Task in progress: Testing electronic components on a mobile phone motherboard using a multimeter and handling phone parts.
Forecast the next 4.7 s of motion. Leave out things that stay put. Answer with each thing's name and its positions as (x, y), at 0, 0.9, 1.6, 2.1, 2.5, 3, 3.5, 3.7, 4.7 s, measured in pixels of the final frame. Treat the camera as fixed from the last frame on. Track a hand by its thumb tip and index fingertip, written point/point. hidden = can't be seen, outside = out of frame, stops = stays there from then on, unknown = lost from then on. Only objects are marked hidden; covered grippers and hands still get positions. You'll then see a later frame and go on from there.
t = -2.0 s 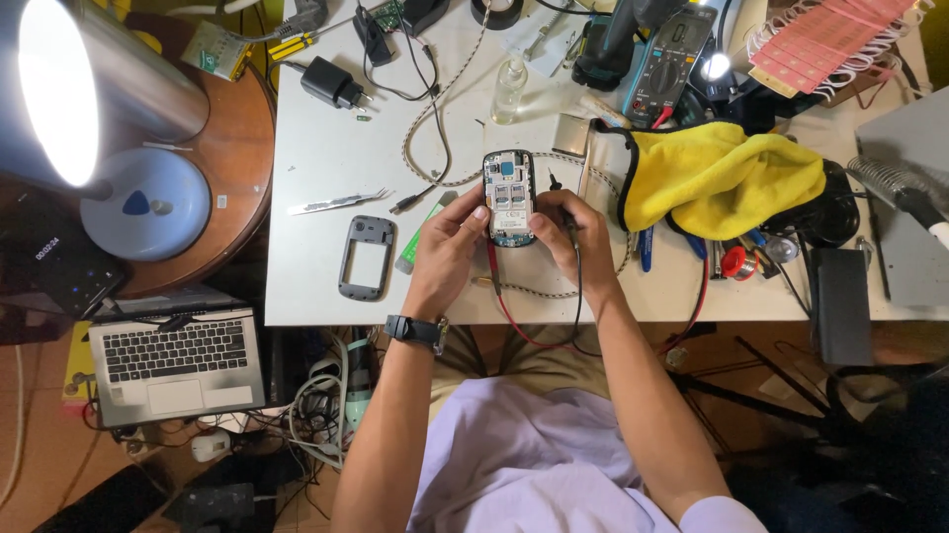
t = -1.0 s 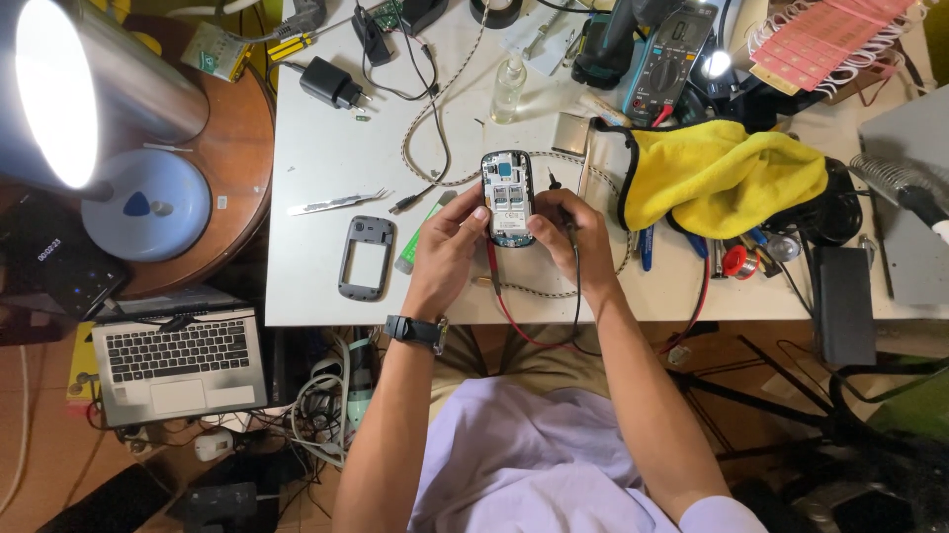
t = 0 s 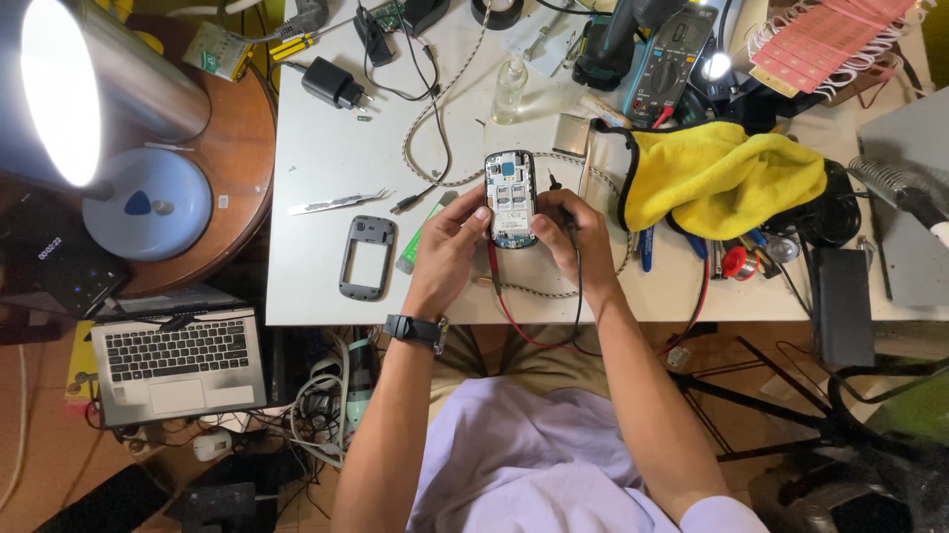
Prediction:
right hand: (529, 216)/(533, 210) (526, 210)/(528, 210) (534, 209)/(533, 213) (534, 213)/(533, 215) (533, 212)/(533, 215) (530, 214)/(531, 215) (530, 210)/(529, 218) (535, 210)/(533, 219) (547, 206)/(539, 205)

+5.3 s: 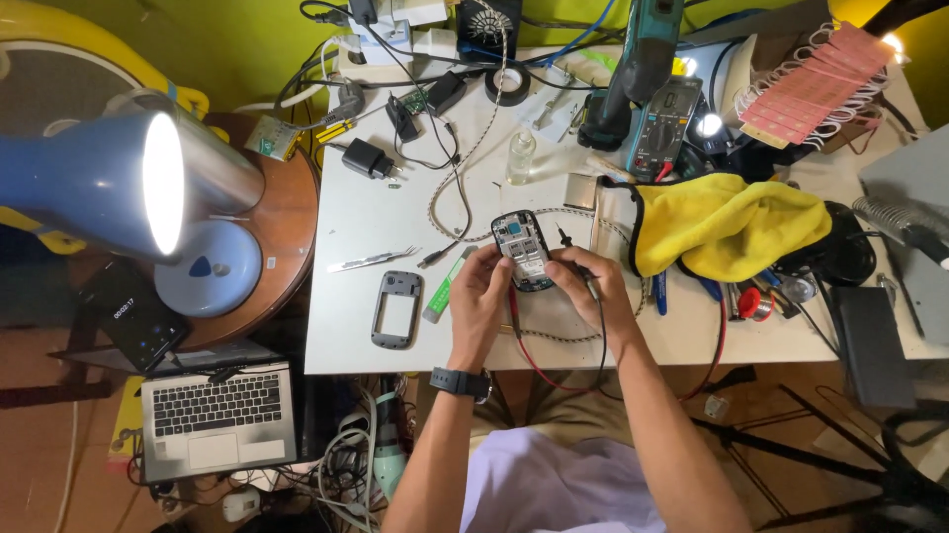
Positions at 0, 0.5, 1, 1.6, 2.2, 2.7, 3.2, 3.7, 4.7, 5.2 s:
opened phone with exposed motherboard: (523, 250) (516, 255) (512, 256) (505, 269) (522, 252) (535, 265) (490, 253) (517, 259) (533, 242) (492, 265)
black multimeter probe: (578, 264) (576, 263) (573, 269) (564, 277) (575, 263) (590, 261) (567, 248) (549, 259) (560, 252) (566, 249)
left hand: (506, 261)/(503, 245) (498, 266)/(495, 250) (492, 270)/(479, 246) (498, 270)/(487, 255) (503, 270)/(495, 249) (516, 275)/(512, 251) (465, 274)/(462, 253) (489, 268)/(489, 244) (473, 276)/(481, 250) (478, 286)/(457, 257)
right hand: (546, 264)/(547, 271) (543, 270)/(544, 271) (537, 270)/(532, 267) (524, 289)/(523, 276) (546, 257)/(543, 240) (566, 248)/(573, 223) (549, 259)/(547, 240) (549, 261)/(558, 229) (552, 244)/(560, 212) (502, 273)/(514, 238)

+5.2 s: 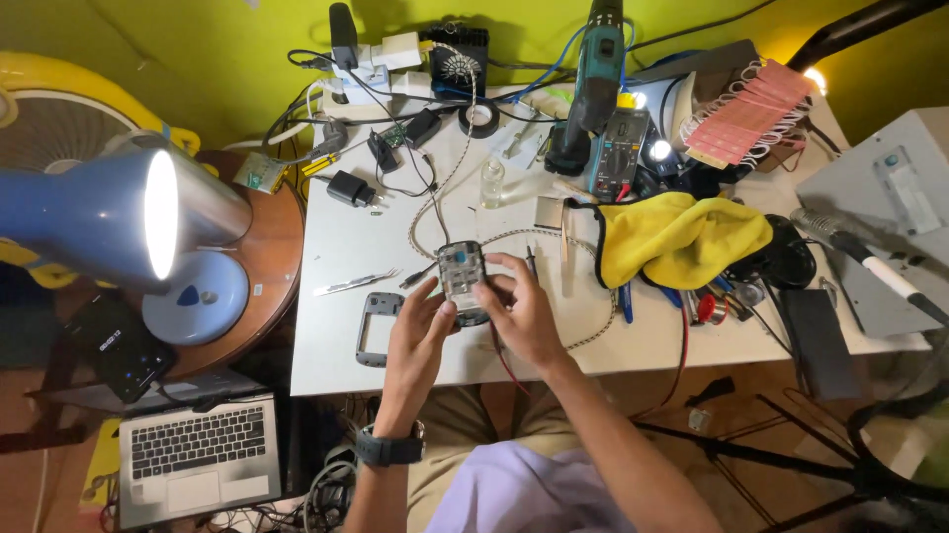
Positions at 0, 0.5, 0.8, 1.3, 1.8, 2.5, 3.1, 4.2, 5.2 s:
opened phone with exposed motherboard: (464, 281) (451, 297) (461, 290) (501, 280) (502, 289) (493, 287) stops
black multimeter probe: (531, 264) (515, 279) (504, 278) (554, 261) (591, 237) (553, 253) (562, 245) (546, 250) (514, 253)
red multimeter probe: (494, 330) (484, 300) (503, 299) (554, 278) (591, 249) (534, 268) (557, 252) (541, 263) (497, 258)
silver and black phone battery: (549, 212) (549, 212) (549, 212) (549, 212) (549, 212) (549, 212) (549, 212) (547, 216) (523, 244)
left hand: (451, 300)/(432, 276) (442, 306)/(422, 291) (455, 302)/(433, 288) (486, 288)/(468, 271) (494, 302)/(478, 280) (546, 274)/(541, 260) (553, 248)/(565, 260) (545, 259)/(553, 250) (506, 269)/(505, 251)
right hand: (474, 289)/(483, 256) (491, 316)/(504, 301) (503, 311)/(508, 304) (553, 281)/(548, 272) (591, 258)/(593, 252) (544, 288)/(551, 280) (609, 167)/(614, 161) (544, 234)/(539, 204) (524, 243)/(516, 227)

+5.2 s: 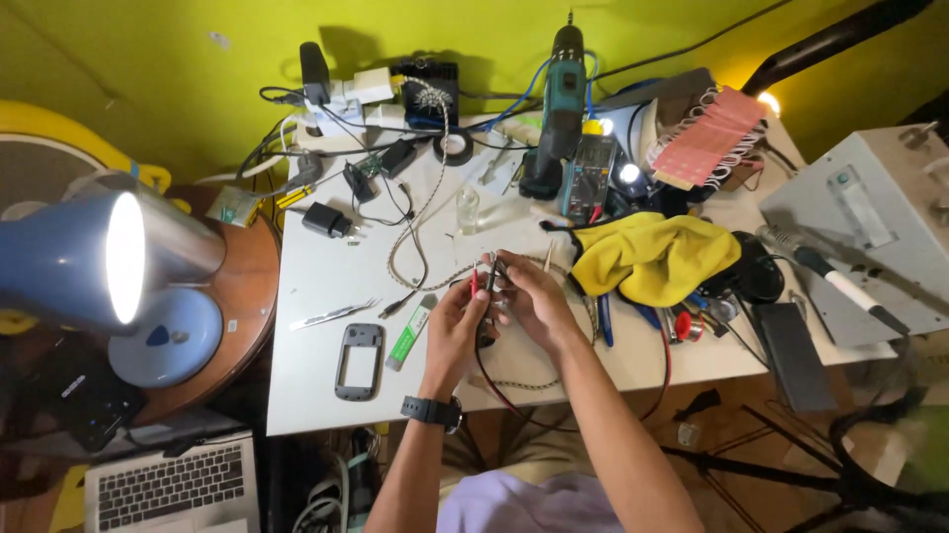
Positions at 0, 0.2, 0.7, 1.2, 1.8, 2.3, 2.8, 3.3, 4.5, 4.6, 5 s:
black multimeter probe: (492, 277) (483, 286) (498, 301) (495, 292) (470, 295) (474, 314) (549, 309) (566, 291) (531, 304) (533, 301) (512, 305)
red multimeter probe: (476, 283) (469, 291) (486, 297) (460, 292) (458, 295) (468, 325) (533, 282) (533, 270) (516, 296) (516, 293) (507, 292)
silver and black phone battery: (501, 268) (495, 267) (479, 275) (459, 279) (453, 283) (457, 296) (478, 301) (483, 313) (471, 315) stops
left hand: (485, 293)/(484, 275) (481, 297)/(481, 276) (500, 305)/(495, 285) (468, 297)/(463, 281) (460, 297)/(461, 284) (458, 296)/(475, 312) (480, 305)/(480, 299) (490, 301)/(488, 288) (483, 306)/(487, 299) (481, 305)/(487, 295) (470, 297)/(478, 291)
right hand: (502, 267)/(494, 251) (502, 272)/(496, 256) (487, 281)/(482, 265) (482, 289)/(494, 248) (476, 312)/(458, 298) (473, 319)/(452, 308) (531, 286)/(536, 278) (553, 265)/(550, 262) (500, 305)/(489, 294) (498, 300)/(488, 291) (494, 306)/(492, 283)

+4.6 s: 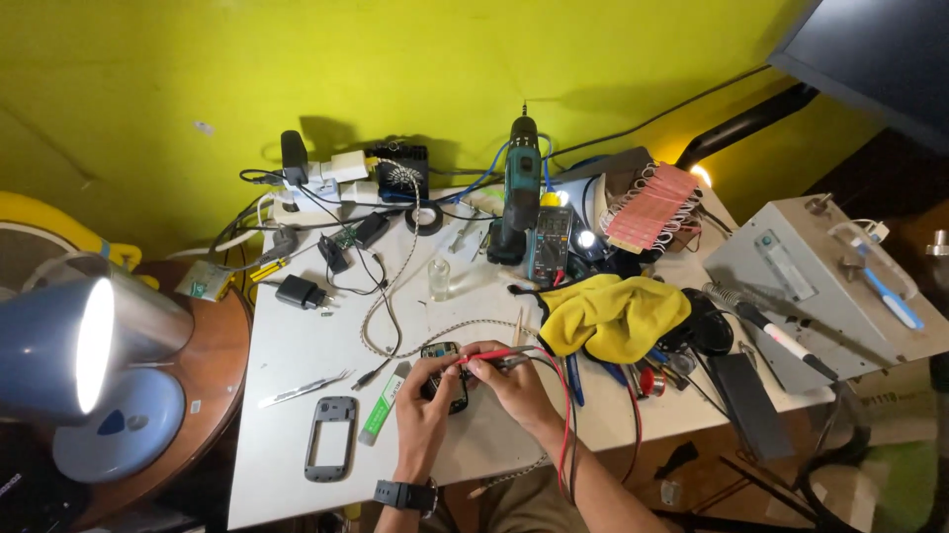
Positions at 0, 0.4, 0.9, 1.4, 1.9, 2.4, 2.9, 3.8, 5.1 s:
black multimeter probe: (504, 363) (485, 368) (473, 372) (477, 371) (480, 363) (479, 370) (498, 362) (508, 364) (507, 370)
red multimeter probe: (488, 355) (479, 355) (473, 352) (477, 354) (478, 345) (484, 348) (507, 336) (516, 340) (510, 344)
left hand: (454, 369)/(460, 359) (443, 362)/(451, 355) (441, 367)/(444, 363) (438, 367)/(444, 365) (441, 365)/(447, 363) (445, 365)/(450, 365) (414, 365)/(434, 367) (446, 367)/(454, 371) (443, 370)/(451, 359)
right hand: (471, 363)/(460, 355) (467, 369)/(464, 346) (565, 323)/(562, 308) (474, 355)/(478, 337) (474, 346)/(472, 331) (482, 346)/(473, 342) (509, 340)/(500, 329) (509, 349)/(515, 320) (504, 351)/(501, 332)

